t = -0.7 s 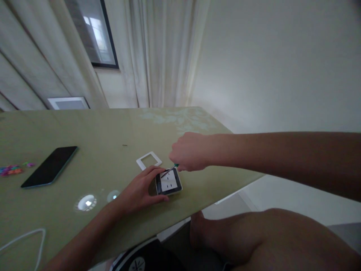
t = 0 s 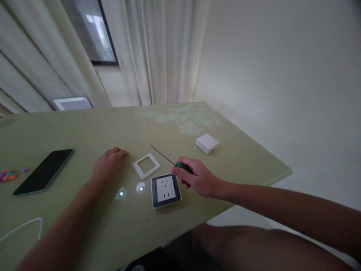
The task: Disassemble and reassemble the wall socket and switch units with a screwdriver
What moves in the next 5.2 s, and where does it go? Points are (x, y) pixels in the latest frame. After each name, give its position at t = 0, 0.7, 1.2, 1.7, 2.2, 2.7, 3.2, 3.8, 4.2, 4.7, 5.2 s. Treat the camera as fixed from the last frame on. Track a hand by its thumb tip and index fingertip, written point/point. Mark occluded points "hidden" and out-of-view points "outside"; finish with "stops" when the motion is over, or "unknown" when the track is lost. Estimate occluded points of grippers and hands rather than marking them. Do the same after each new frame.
green-handled screwdriver: (176, 164) (192, 167) (193, 168) stops
left hand: (121, 157)/(128, 157) (168, 177)/(171, 180) (167, 176)/(175, 181) (169, 177)/(176, 181) (172, 185)/(179, 187) (176, 186)/(177, 187) (178, 186)/(176, 187) (178, 186)/(175, 187) (179, 189)/(174, 189) stops
right hand: (170, 169)/(178, 177) (186, 161)/(186, 172) (186, 160)/(186, 171) (185, 161)/(185, 173) (185, 162)/(185, 173) (185, 162)/(185, 173) (185, 163)/(185, 174) (184, 165)/(185, 176) (184, 166)/(185, 176) (185, 164)/(185, 175) (186, 163)/(186, 175)

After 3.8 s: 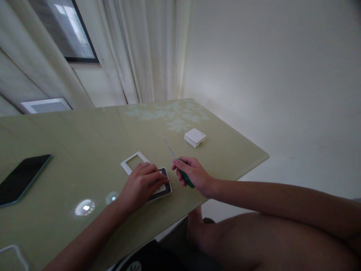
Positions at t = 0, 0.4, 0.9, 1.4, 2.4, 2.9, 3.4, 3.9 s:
green-handled screwdriver: (179, 164) (179, 165) (180, 163) (181, 163) (186, 157) (175, 166) stops
white wall socket with dark rim: (157, 186) (157, 186) (157, 186) (157, 186) (159, 193) stops
right hand: (172, 158)/(174, 169) (171, 159)/(174, 170) (172, 157)/(174, 169) (173, 156)/(175, 168) (181, 149)/(189, 131) (169, 165)/(171, 145) (167, 165)/(167, 146) (167, 165)/(168, 145)

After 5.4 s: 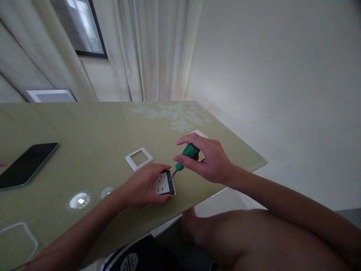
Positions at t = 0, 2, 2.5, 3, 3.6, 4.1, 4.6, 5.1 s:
green-handled screwdriver: (182, 163) (178, 162) (176, 163) (177, 163) (177, 162) (176, 166) (174, 164) (176, 166)

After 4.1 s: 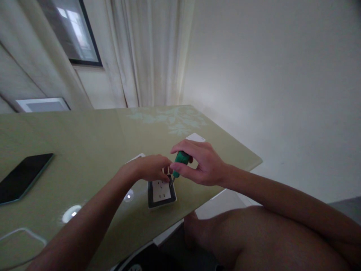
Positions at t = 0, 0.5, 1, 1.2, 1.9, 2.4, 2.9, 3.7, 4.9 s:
green-handled screwdriver: (178, 169) (176, 168) (178, 170) (175, 168) (177, 168) (176, 168) (177, 168) (192, 135) (179, 134)
white wall socket with dark rim: (161, 191) (162, 192) (163, 194) (163, 194) (163, 195) (162, 194) (162, 194) (148, 167) (161, 188)
left hand: (167, 180)/(169, 178) (167, 183)/(169, 179) (168, 184)/(171, 179) (168, 184)/(170, 179) (168, 184)/(170, 180) (168, 183)/(168, 180) (167, 182)/(168, 179) (138, 157)/(153, 154) (171, 198)/(174, 173)
right hand: (173, 163)/(171, 157) (176, 159)/(163, 148) (168, 164)/(171, 156) (173, 163)/(160, 153) (173, 163)/(164, 152) (176, 170)/(161, 153) (172, 163)/(176, 157) (206, 133)/(210, 123) (190, 130)/(197, 125)

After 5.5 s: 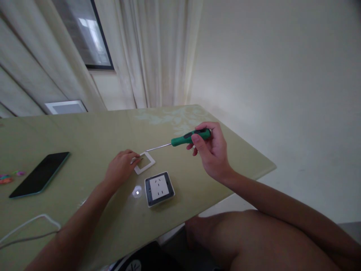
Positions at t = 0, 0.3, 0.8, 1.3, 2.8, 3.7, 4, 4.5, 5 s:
green-handled screwdriver: (179, 141) (180, 142) (193, 142) (193, 147) (193, 146) (191, 146) (191, 146) (189, 148) (182, 158)
left hand: (140, 158)/(141, 160) (142, 157)/(142, 163) (168, 167)/(169, 171) (168, 177)/(170, 183) (167, 186)/(168, 189) (169, 184)/(167, 186) (170, 182)/(167, 185) (172, 181)/(173, 176) (172, 176)/(173, 181)
right hand: (192, 136)/(198, 130) (193, 137)/(199, 131) (208, 136)/(213, 132) (208, 141)/(211, 135) (207, 139)/(210, 135) (205, 140)/(208, 135) (205, 140)/(209, 135) (200, 143)/(205, 134) (186, 157)/(185, 142)

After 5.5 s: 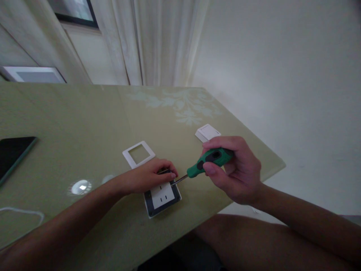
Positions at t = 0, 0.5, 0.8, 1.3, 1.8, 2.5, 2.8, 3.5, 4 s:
green-handled screwdriver: (200, 167) (205, 181) (202, 181) (202, 180) (203, 169) (194, 180) (191, 177) (187, 168) (184, 169)
right hand: (202, 166)/(205, 147) (200, 188)/(207, 182) (198, 182)/(205, 179) (198, 179)/(207, 177) (198, 163)/(207, 159) (184, 181)/(198, 181) (188, 178)/(186, 170) (176, 173)/(183, 157) (176, 168)/(185, 159)

